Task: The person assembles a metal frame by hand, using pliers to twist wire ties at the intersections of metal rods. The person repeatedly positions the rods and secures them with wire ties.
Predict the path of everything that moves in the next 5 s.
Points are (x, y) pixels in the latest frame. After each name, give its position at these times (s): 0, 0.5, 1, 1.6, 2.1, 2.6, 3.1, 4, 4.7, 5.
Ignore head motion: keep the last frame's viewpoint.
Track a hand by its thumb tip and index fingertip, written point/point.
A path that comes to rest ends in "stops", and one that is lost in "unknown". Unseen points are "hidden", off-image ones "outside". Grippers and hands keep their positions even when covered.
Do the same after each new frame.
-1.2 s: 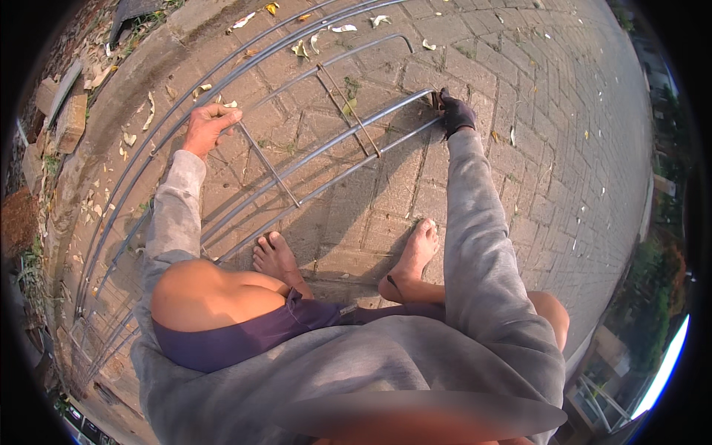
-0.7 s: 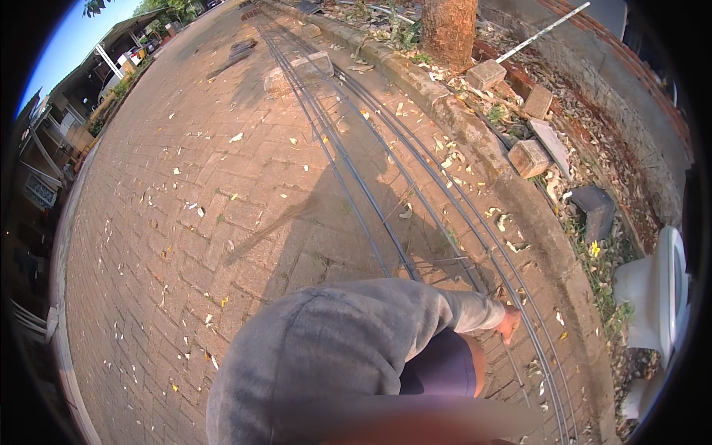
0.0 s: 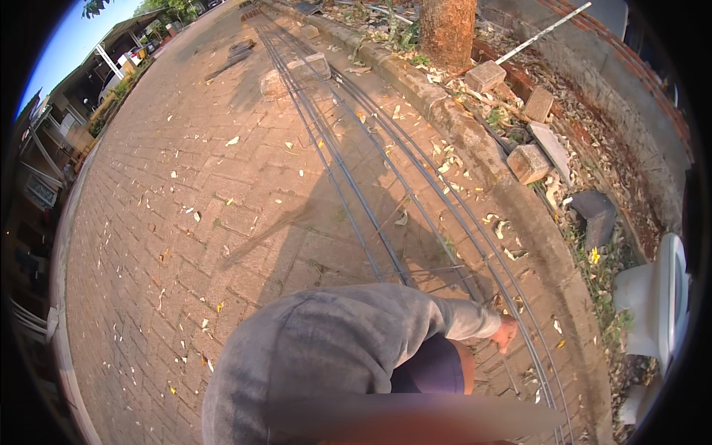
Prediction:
steel rebar cage frame: (398, 239) (400, 240) (416, 333) (424, 341) (424, 345) (437, 354) (443, 357) (430, 346) stops
dark metal pliers: hidden hidden outside outside outside outside outside (485, 364) (481, 353) (467, 363)
left hand: (499, 351)/(499, 346) (498, 352)/(497, 348) (500, 346)/(495, 342) (486, 338)/(497, 336) (486, 337)/(495, 339) (487, 334)/(496, 336) (486, 330)/(497, 333) (488, 339)/(496, 342) stops
right hand: outside outside outside outside outside outside outside (482, 366)/(486, 357) (494, 354)/(488, 359) (484, 368)/(481, 366)

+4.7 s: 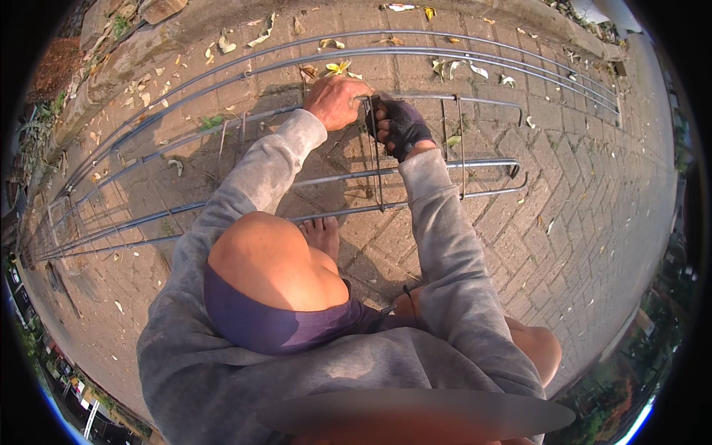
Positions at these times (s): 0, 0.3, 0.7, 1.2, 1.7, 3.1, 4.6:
dark metal pliers: (370, 117) (376, 138) (381, 125) (371, 112) (363, 100) (382, 119) (369, 112)
right hand: (382, 101)/(383, 111) (394, 119)/(389, 123) (396, 112)/(395, 119) (382, 103)/(377, 110) (367, 111)/(366, 101) (381, 120)/(378, 114) (371, 103)/(369, 105)

